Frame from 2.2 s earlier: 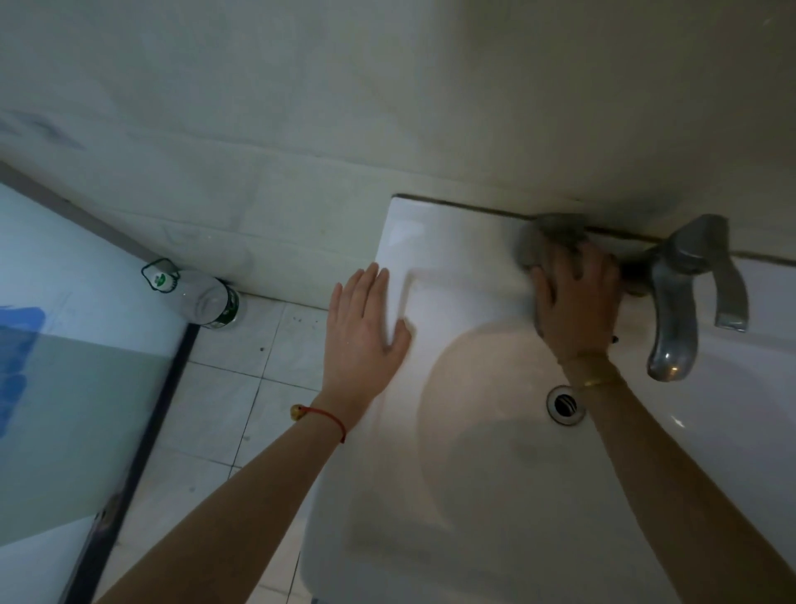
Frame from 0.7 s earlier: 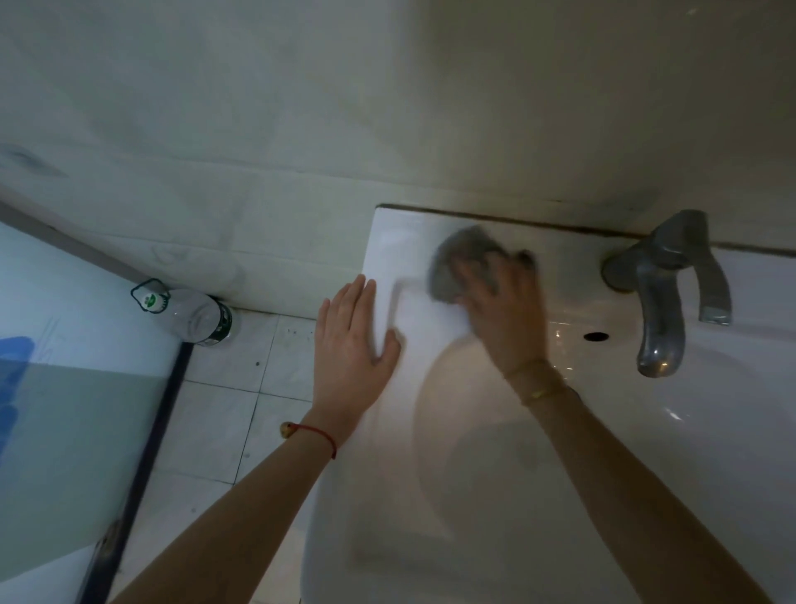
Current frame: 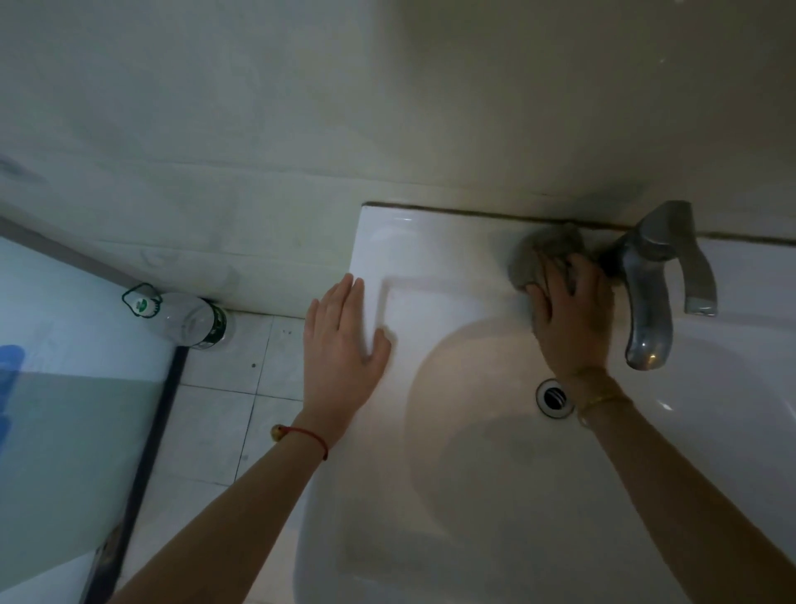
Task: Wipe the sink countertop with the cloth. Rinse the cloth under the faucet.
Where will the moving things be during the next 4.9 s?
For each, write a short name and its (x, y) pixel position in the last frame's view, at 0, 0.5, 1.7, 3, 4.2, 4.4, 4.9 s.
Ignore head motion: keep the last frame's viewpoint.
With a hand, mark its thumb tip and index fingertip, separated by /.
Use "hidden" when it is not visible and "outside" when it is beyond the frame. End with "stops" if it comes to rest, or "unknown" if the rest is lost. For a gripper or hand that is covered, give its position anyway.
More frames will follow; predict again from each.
gray cleaning cloth: (547, 258) (442, 310) (477, 250) (479, 236) (466, 359) (567, 432) (619, 414)
chrome faucet lever: (687, 253) (687, 253) (687, 253) (687, 253) (687, 253) (687, 253) (670, 256)
left hand: (377, 328)/(354, 283) (380, 328)/(353, 283) (377, 328)/(353, 283) (378, 328)/(354, 282) (382, 335)/(360, 295) (421, 361)/(415, 327) (690, 315)/(657, 331)
right hand: (537, 280)/(551, 258) (435, 328)/(428, 296) (468, 265)/(476, 231) (462, 252)/(475, 223) (471, 378)/(472, 339) (558, 417)/(573, 395) (612, 398)/(615, 382)

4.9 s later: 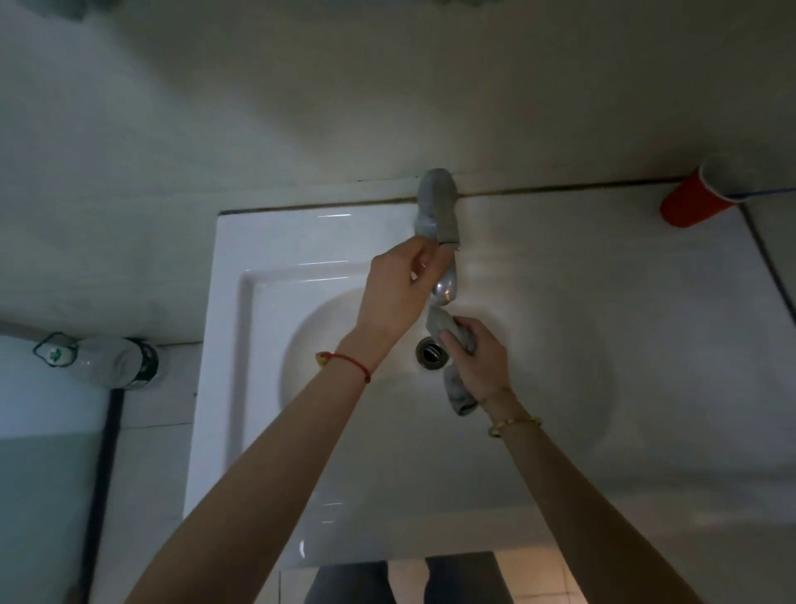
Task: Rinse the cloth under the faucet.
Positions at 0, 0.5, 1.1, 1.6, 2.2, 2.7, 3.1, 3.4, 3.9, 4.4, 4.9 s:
gray cleaning cloth: (454, 346) (454, 343) (448, 343) (442, 328) (436, 332) (440, 318) (455, 318) (437, 327) (458, 311) (456, 315) (441, 316)
left hand: (443, 250)/(435, 268) (438, 238)/(451, 253) (415, 251)/(424, 260) (429, 309)/(423, 294) (429, 311)/(428, 320) (433, 298)/(428, 313) (436, 305)/(427, 328) (428, 311)/(412, 310) (432, 299)/(428, 317) (432, 303)/(432, 327) (437, 295)/(432, 297)
right hand: (444, 334)/(450, 322) (441, 324)/(445, 312) (433, 314)/(438, 309) (454, 306)/(461, 290) (439, 308)/(441, 294) (439, 298)/(443, 315) (444, 306)/(448, 328) (438, 307)/(450, 284) (438, 301)/(452, 316) (446, 302)/(452, 323) (446, 302)/(443, 303)

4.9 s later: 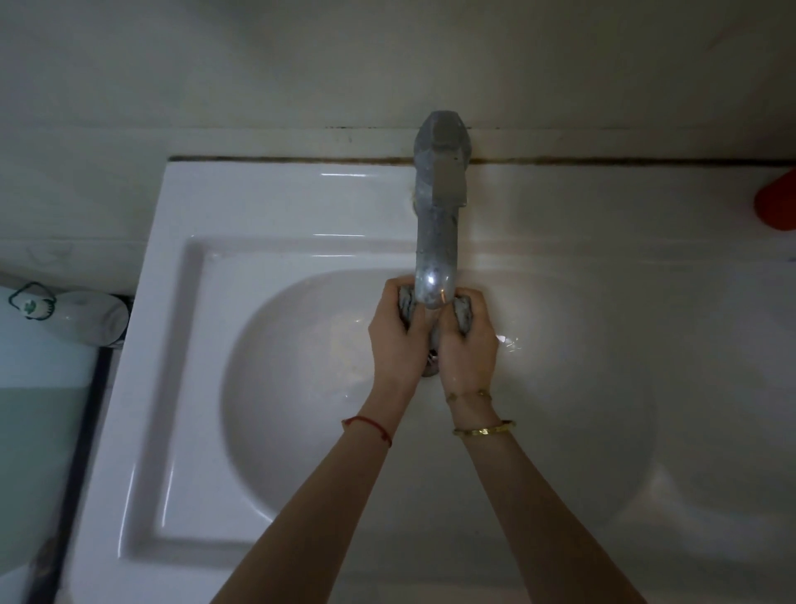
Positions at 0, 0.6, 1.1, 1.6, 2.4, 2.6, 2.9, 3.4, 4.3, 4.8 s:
gray cleaning cloth: (435, 319) (451, 320) (436, 324) (460, 307) (460, 305) (458, 301) (434, 330) (437, 319) (446, 325) (429, 334)
left hand: (433, 291)/(425, 294) (429, 308)/(425, 322) (442, 295)/(433, 295) (439, 289)/(427, 316) (428, 284)/(426, 295) (426, 291)/(425, 309) (438, 298)/(425, 317) (432, 292)/(427, 305) (446, 301)/(437, 309) (433, 305)/(425, 318)
right hand: (444, 301)/(440, 303) (438, 307)/(436, 326) (448, 301)/(447, 286) (447, 295)/(438, 308) (438, 290)/(445, 312) (440, 297)/(448, 318) (449, 295)/(447, 318) (444, 299)/(442, 322) (443, 306)/(467, 269) (458, 265)/(448, 212)

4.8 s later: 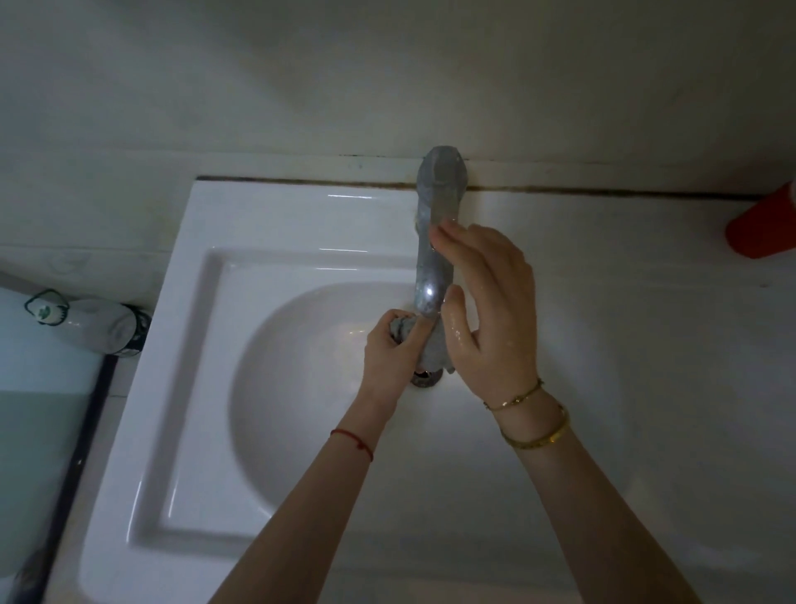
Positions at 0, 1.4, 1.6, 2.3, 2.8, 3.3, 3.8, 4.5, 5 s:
gray cleaning cloth: (427, 344) (428, 347) (451, 353) (434, 348) (435, 337) (453, 355) (439, 345) (450, 353) hidden
left hand: (431, 316)/(423, 329) (412, 319)/(415, 359) (413, 330)/(412, 362) (422, 313)/(421, 330) (422, 312)/(419, 348) (419, 336)/(417, 361) (435, 311)/(425, 332) (414, 341)/(416, 364) (421, 370)/(423, 396)
right hand: (453, 277)/(445, 231) (430, 322)/(419, 357) (440, 339)/(435, 365) (433, 319)/(436, 328) (438, 312)/(429, 347) (442, 333)/(441, 364) (445, 316)/(434, 331) (441, 337)/(438, 365) (437, 364)/(433, 392)

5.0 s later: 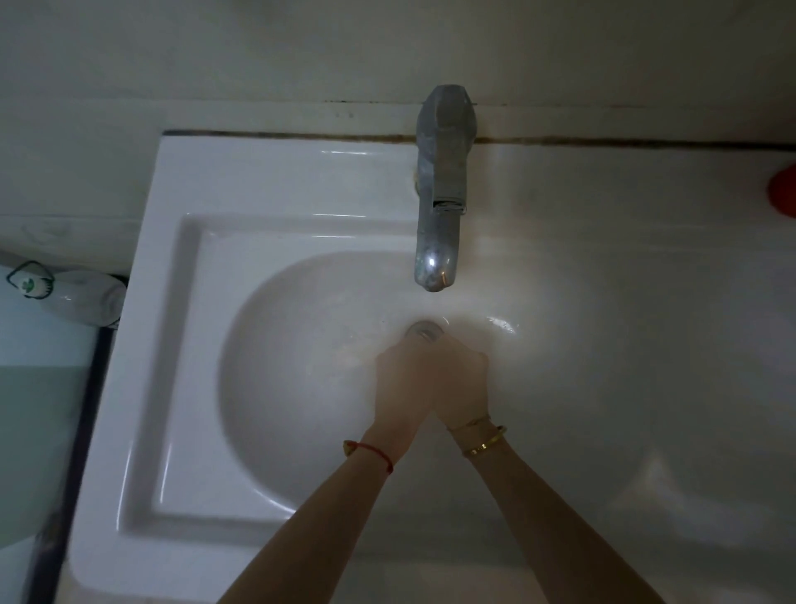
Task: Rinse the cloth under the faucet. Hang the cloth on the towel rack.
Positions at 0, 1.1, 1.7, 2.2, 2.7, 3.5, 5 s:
gray cleaning cloth: hidden (324, 517) outside outside outside outside hidden
left hand: (423, 345)/(426, 372) (311, 547)/(257, 525) outside outside outside outside outside
right hand: (441, 339)/(436, 369) (375, 466)/(406, 457) outside outside outside unknown

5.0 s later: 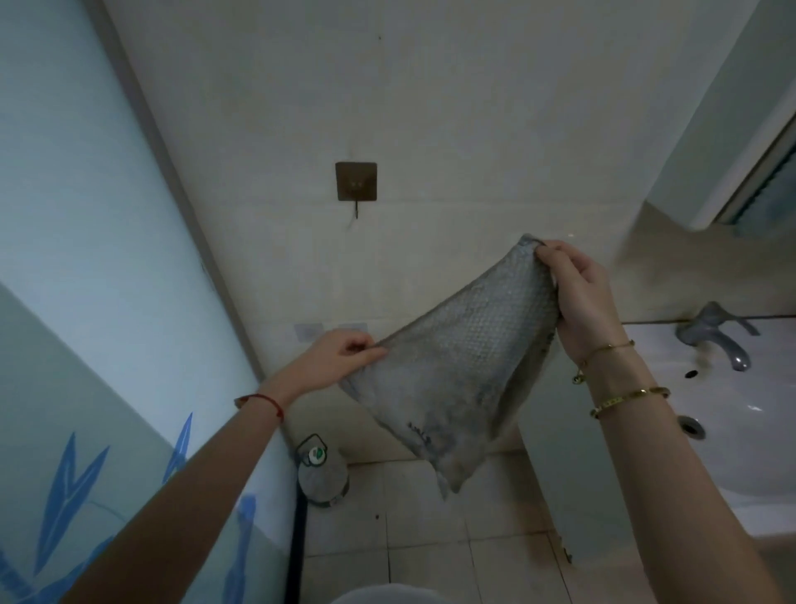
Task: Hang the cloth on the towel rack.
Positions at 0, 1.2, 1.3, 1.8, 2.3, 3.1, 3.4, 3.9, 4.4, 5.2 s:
gray cleaning cloth: (458, 361) outside outside outside outside outside outside outside outside outside
left hand: (386, 348)/(364, 367) outside unknown
right hand: (535, 248)/(528, 256) outside outside unknown

